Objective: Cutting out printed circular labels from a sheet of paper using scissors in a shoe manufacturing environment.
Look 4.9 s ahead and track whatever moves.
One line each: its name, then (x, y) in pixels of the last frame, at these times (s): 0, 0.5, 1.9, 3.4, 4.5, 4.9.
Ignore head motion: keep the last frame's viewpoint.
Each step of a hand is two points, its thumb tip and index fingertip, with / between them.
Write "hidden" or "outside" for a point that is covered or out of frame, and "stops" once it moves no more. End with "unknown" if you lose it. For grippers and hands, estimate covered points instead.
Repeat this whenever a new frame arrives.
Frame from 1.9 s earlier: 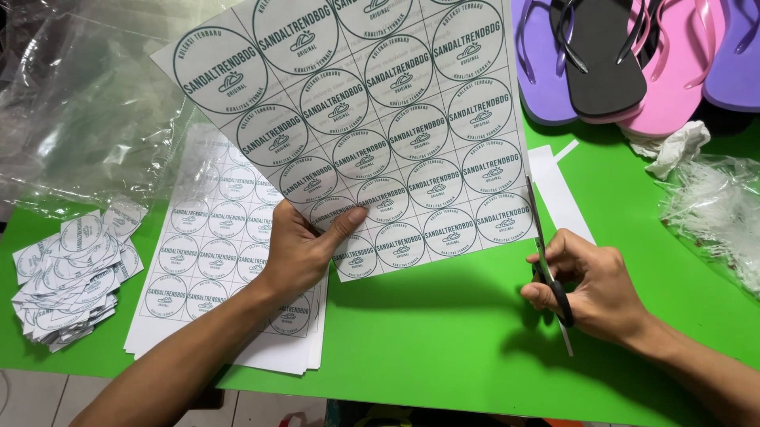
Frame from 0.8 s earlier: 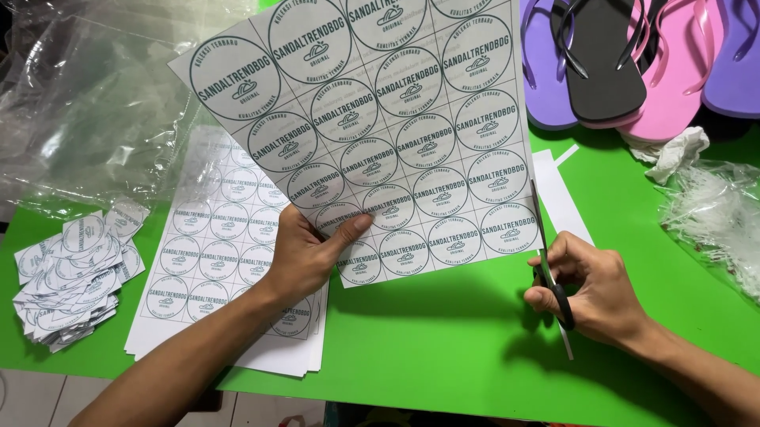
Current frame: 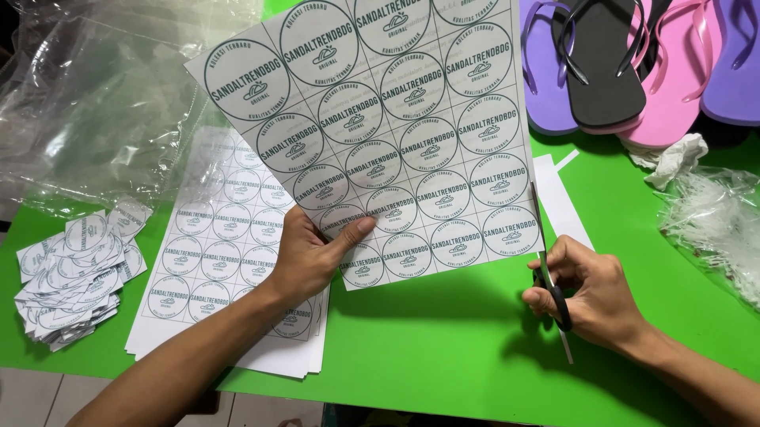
printed label sheet: (397, 138) (401, 145) (411, 165) (422, 171) stops
black-handled scissors: (545, 268) (546, 268) (552, 266) (552, 265) (556, 257) (556, 256)
left hand: (377, 222)/(352, 252) (380, 228)/(361, 256) (385, 239)/(368, 259) (390, 243)/(386, 251) (394, 247)/(397, 248) (393, 250)/(398, 234)

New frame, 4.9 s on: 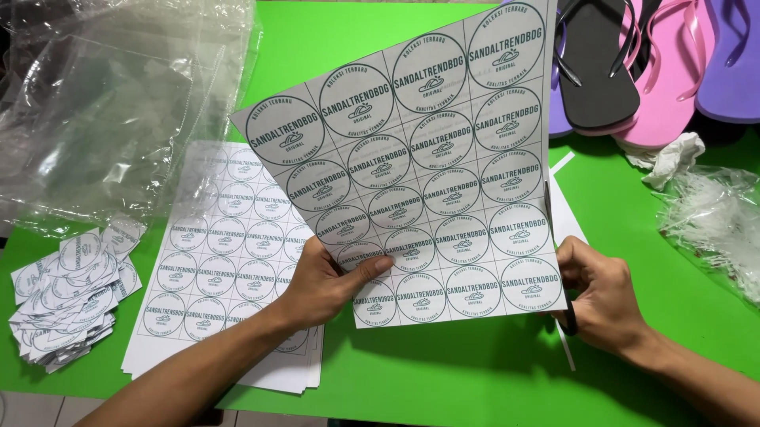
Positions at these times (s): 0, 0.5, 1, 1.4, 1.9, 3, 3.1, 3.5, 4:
printed label sheet: (419, 186) (420, 188) (419, 186) (415, 192) (426, 213) (426, 211) (425, 210) (434, 226) (434, 227)
black-handled scissors: (557, 263) (557, 262) (557, 267) (553, 270) (559, 269) (557, 264) (557, 263) (560, 247) (557, 246)
left hand: (390, 264)/(395, 246) (390, 262)/(394, 254) (394, 265)/(389, 275) (368, 236)/(331, 278) (378, 245)/(336, 275) (378, 244)/(347, 271) (378, 243)/(353, 266) (384, 256)/(394, 252) (385, 255)/(393, 248)

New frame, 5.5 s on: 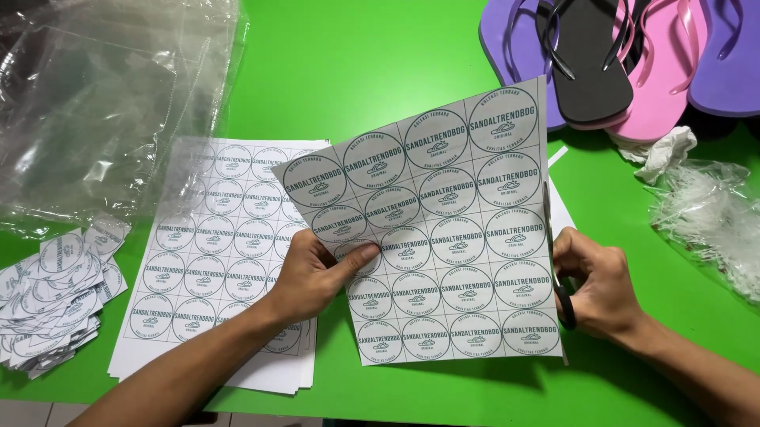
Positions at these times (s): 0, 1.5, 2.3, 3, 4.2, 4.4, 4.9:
printed label sheet: (430, 241) (430, 246) (437, 260) (440, 266) stops
left hand: (377, 253)/(366, 277) (378, 257)/(386, 256) (380, 257)/(340, 282) (382, 265)/(391, 248) stops

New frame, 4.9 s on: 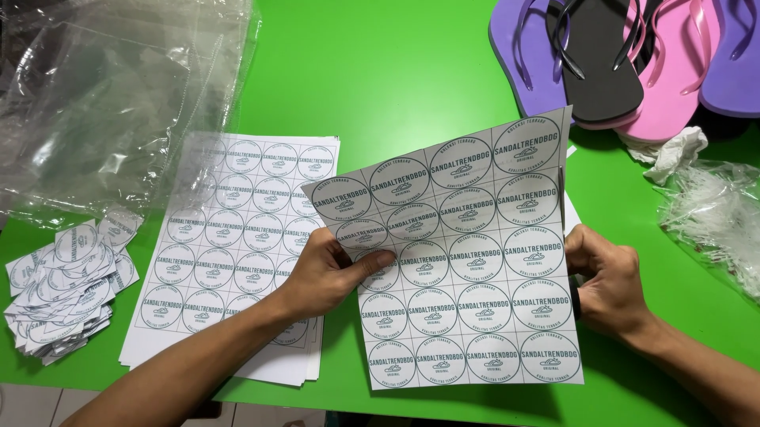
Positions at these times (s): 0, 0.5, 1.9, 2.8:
printed label sheet: (448, 261) (445, 257) (448, 279) (449, 280)
left hand: (391, 259)/(398, 245) (389, 258)/(335, 281) (389, 253)/(375, 270) (389, 253)/(375, 268)

